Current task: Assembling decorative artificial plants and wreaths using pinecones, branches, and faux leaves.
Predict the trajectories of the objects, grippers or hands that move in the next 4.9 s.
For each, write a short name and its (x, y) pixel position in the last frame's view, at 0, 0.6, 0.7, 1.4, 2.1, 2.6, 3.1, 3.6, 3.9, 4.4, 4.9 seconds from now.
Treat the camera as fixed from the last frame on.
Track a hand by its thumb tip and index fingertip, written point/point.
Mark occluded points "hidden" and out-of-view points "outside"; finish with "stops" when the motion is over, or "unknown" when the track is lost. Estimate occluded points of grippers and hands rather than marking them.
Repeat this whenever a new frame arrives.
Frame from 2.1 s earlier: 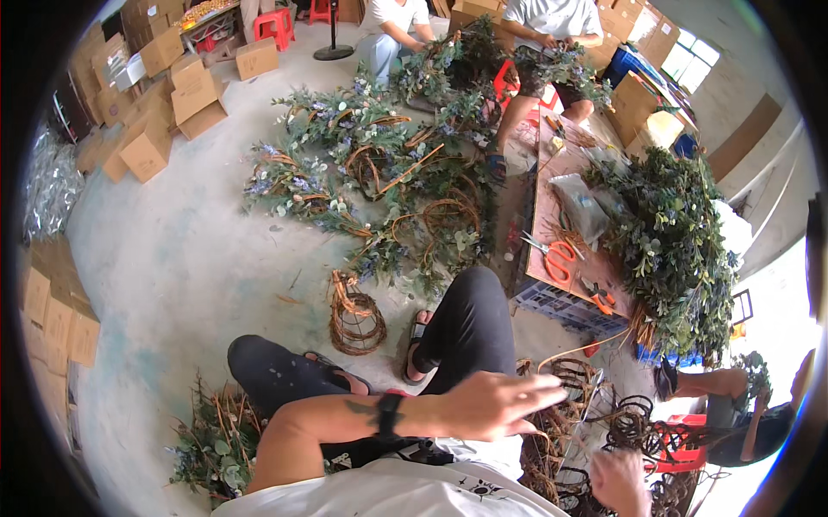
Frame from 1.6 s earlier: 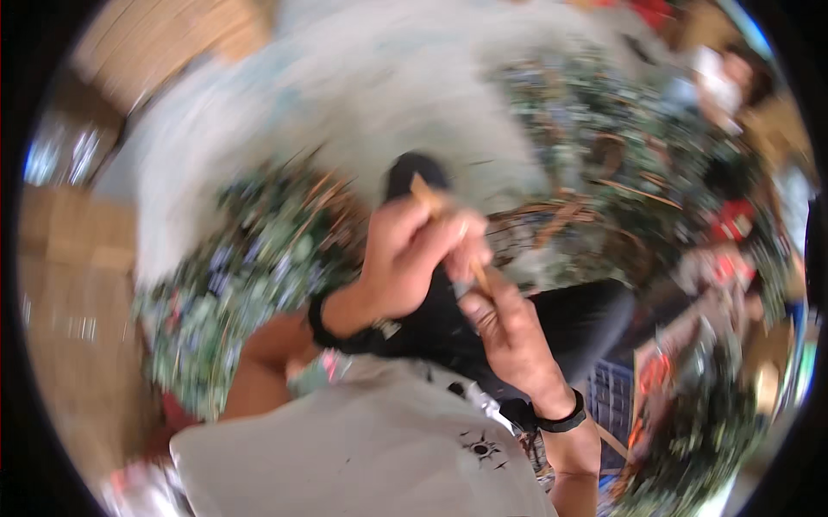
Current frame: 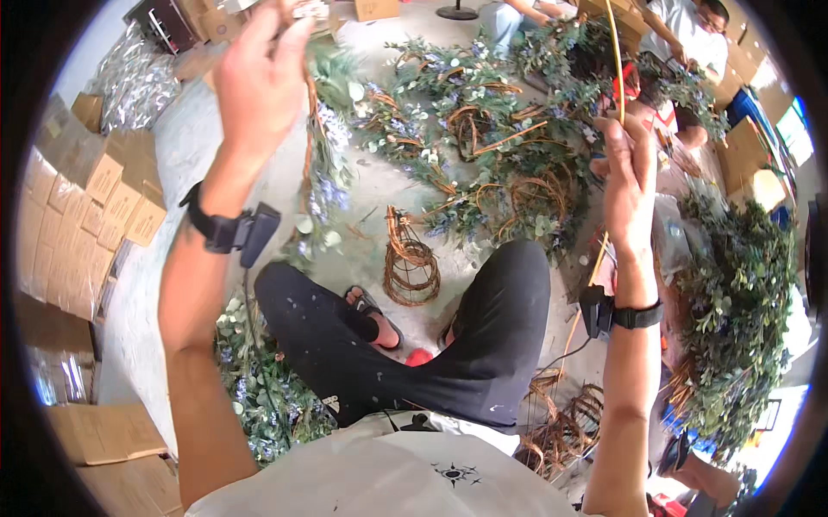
long thin brown stem: (618, 162) (577, 168) (572, 165) (634, 153) (420, 259) (411, 258) (409, 260) (417, 267) (413, 271) (417, 278) (429, 283)
faux leaf garland with pinecone: (326, 136) (446, 128) (469, 153) (477, 290) (430, 319) (439, 332) (429, 333) (429, 334) (426, 342) (435, 350) (432, 343)
left hand: (288, 20)/outside (418, 57)/(431, 47) (424, 72)/(445, 65) (469, 223)/(479, 228) (421, 259)/(426, 247) (419, 261)/(421, 260) (409, 257)/(407, 250) (404, 240)/(413, 233) (403, 241)/(416, 238) (407, 259)/(423, 244) (425, 257)/(436, 247)
right hand: (616, 132)/(611, 119) (568, 144)/(563, 129) (566, 147)/(560, 133) outside (430, 287)/(421, 286) (425, 283)/(418, 278) (413, 288)/(404, 288) (419, 280)/(408, 286) (418, 285)/(404, 294) (420, 290)/(410, 311) (426, 298)/(414, 313)

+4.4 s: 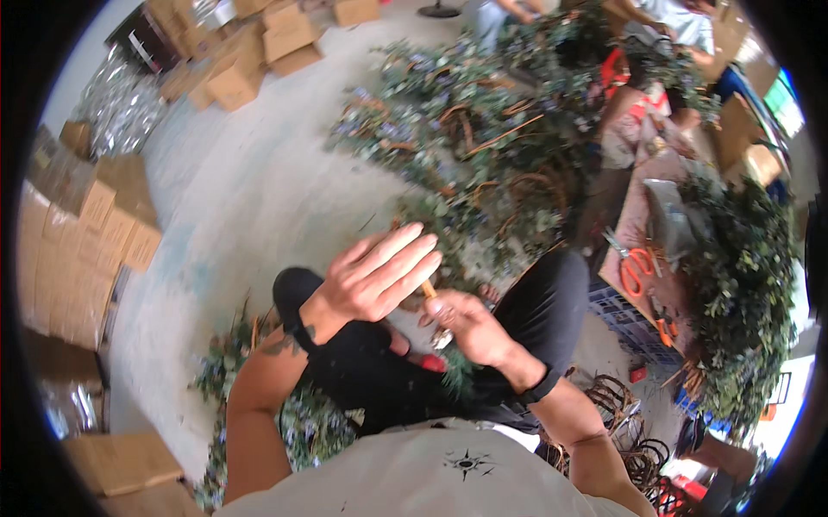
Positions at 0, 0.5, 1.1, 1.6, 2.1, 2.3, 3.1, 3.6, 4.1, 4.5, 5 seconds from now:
long thin brown stem: (428, 290) (441, 293) (445, 303) (441, 308) (438, 303) (437, 308) (465, 246) (419, 240) (414, 233) (409, 237) (421, 243)
faux leaf garland with pinecone: (453, 362) (450, 356) (448, 365) (450, 370) (438, 366) (437, 368) (450, 310) (419, 302) (415, 296) (419, 283) (419, 291)
left hand: (417, 271)/(432, 254) (434, 267)/(446, 256) (442, 283)/(456, 263) (430, 281)/(452, 263) (440, 280)/(454, 259) (439, 278)/(454, 264) (412, 236)/(391, 190) (410, 242)/(413, 215) (421, 244)/(421, 217) (418, 248)/(415, 224) (429, 256)/(425, 228)
right hand: (432, 301)/(422, 323) (439, 310)/(427, 325) (441, 318)/(426, 326) (438, 321)/(425, 338) (436, 315)/(419, 329) (436, 318)/(419, 330) (456, 266)/(447, 281) (418, 261)/(409, 260) (413, 259)/(410, 266) (437, 255)/(434, 242) (442, 255)/(425, 248)

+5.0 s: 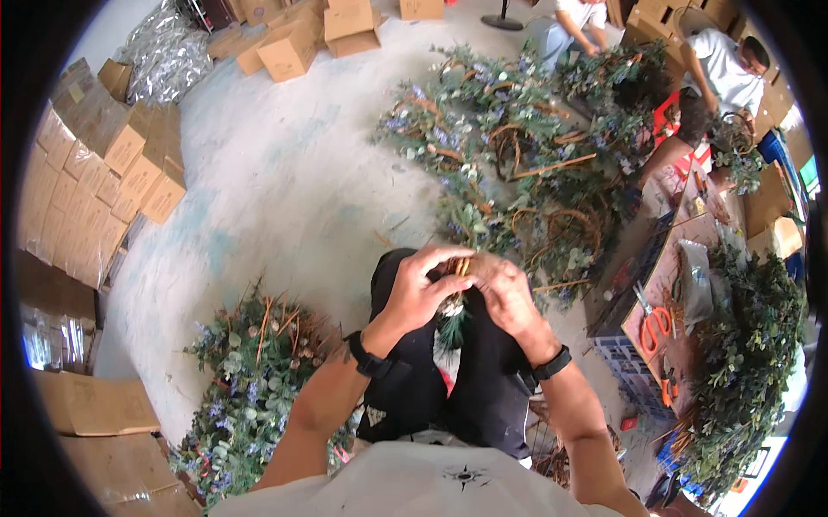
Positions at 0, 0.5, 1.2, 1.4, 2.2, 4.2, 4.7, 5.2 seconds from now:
long thin brown stem: (462, 268) (463, 266) (438, 254) (426, 248) (453, 266) stops
faux leaf garland with pinecone: (452, 317) (456, 312) (451, 303) (441, 301) (449, 307) stops
long thin brown stem: hidden hidden hidden hidden (565, 395) (620, 305) (634, 324) (607, 254)
faux leaf garland with pinecone: hidden hidden hidden hidden hidden hidden (249, 373) (147, 327)
left hand: (467, 282)/(468, 253) (476, 276)/(467, 258) (448, 258)/(445, 243) (431, 256)/(430, 239) (385, 295)/(401, 243) (299, 372)/(291, 359) (242, 347)/(239, 339) unknown
right hand: (478, 283)/(465, 273) (483, 271)/(478, 256) (506, 316)/(506, 296) (647, 423)/(653, 404) (403, 335)/(398, 318) (652, 239)/(644, 238) (673, 248)/(663, 243) (626, 173)/(612, 159)

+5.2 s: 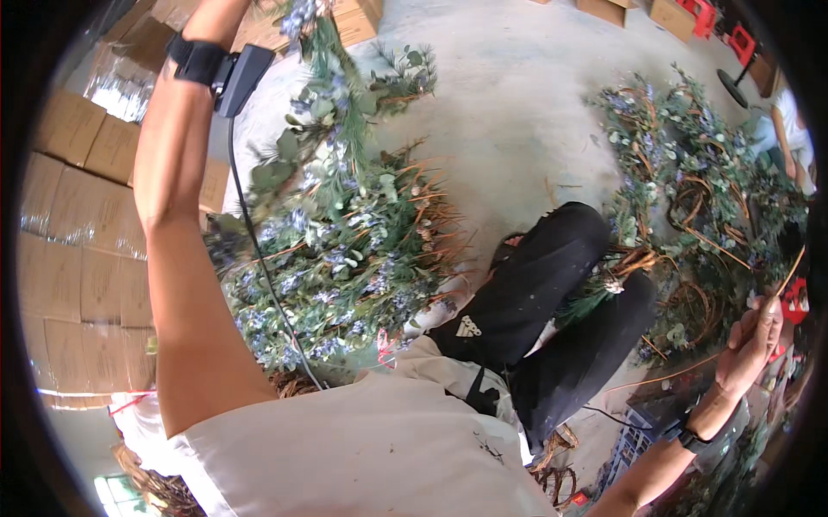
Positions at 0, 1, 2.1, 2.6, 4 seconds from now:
long thin brown stem: (718, 355) (702, 408) (715, 390) (744, 369) (692, 310)
faux leaf garland with pinecone: (330, 110) (294, 85) (367, 122) (677, 111) (657, 362)
right hand: (771, 310)/(770, 291) (747, 380)/(747, 369) (757, 361)/(758, 345) (790, 338)/(791, 328) (674, 331)/(679, 323)

